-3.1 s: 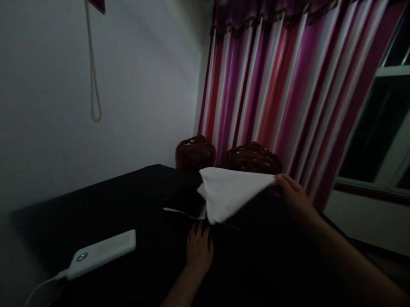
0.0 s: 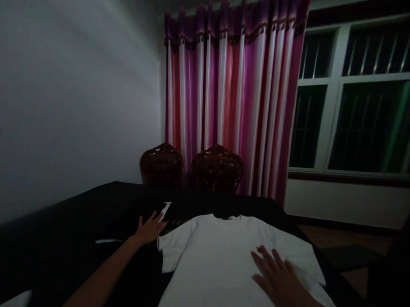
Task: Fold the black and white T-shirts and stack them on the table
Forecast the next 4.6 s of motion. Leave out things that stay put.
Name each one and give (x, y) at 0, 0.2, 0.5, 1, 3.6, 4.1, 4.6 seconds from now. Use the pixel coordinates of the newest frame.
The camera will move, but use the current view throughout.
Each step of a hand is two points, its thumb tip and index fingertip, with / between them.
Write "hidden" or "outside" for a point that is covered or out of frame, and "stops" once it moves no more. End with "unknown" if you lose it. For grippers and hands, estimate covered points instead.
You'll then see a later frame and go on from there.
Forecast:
white T-shirt with small brown emblem: (231, 264) (231, 264) (231, 264) (231, 264) outside outside (195, 282)
black T-shirt with round Chanel logo: (131, 223) (124, 221) (122, 219) stops
plain white T-shirt: (163, 211) (156, 207) (153, 204) (144, 216) stops
left hand: (165, 226)/(168, 225) (156, 224)/(159, 218) (156, 220)/(158, 218) (172, 221)/(168, 219) unknown
right hand: (256, 278)/(253, 256) (257, 278)/(253, 254) (256, 276)/(253, 253) (264, 256)/(263, 240) (164, 217)/(168, 214) (174, 256)/(190, 238) (192, 232)/(194, 228)

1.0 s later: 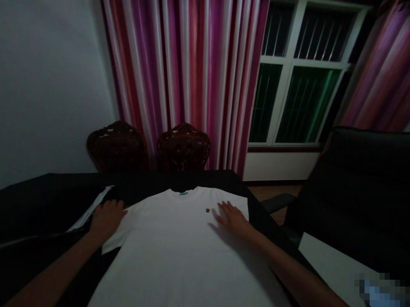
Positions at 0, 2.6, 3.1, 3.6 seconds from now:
white T-shirt with small brown emblem: (183, 252) outside (123, 301) (147, 258)
right hand: (218, 217)/(219, 205) (115, 205)/(121, 201) (129, 240)/(150, 219) (148, 213)/(153, 208)

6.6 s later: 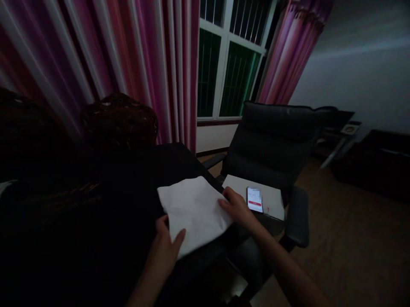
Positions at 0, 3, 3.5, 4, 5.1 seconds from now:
white T-shirt with small brown emblem: (193, 213) (204, 213) stops
black T-shirt with round Chanel logo: hidden hidden (124, 246) (66, 289) (92, 247)
right hand: (220, 200)/(221, 199) (201, 213)/(201, 197) (140, 220)/(131, 246) (114, 228)/(106, 217) (105, 187)/(116, 202)

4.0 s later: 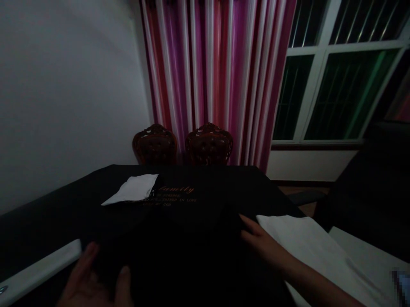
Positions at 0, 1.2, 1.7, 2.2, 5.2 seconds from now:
black T-shirt with round Chanel logo: (179, 260) (229, 258) (217, 223) (215, 208) (175, 228)
right hand: (233, 232)/(222, 219) (256, 199)/(261, 214) (363, 123)/(343, 124) (251, 140)/(252, 143) (180, 186)/(180, 183)

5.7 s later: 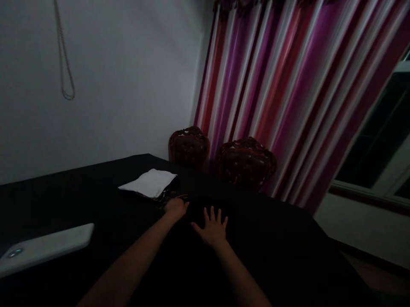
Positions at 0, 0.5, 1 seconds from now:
left hand: (189, 205)/(181, 205) (211, 202)/(209, 201) (189, 230)/(205, 220)
right hand: (192, 223)/(206, 209) (218, 204)/(219, 203) (206, 219)/(208, 208)

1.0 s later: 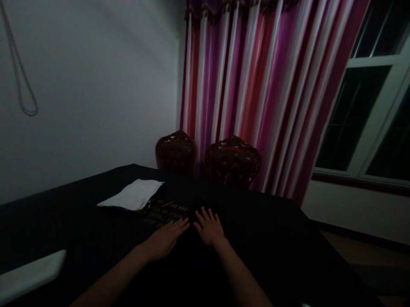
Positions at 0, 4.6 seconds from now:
black T-shirt with round Chanel logo: (192, 247) outside
plain white T-shirt: (133, 195) outside
left hand: (175, 241)/(191, 227) outside
right hand: (194, 225)/(196, 214) outside

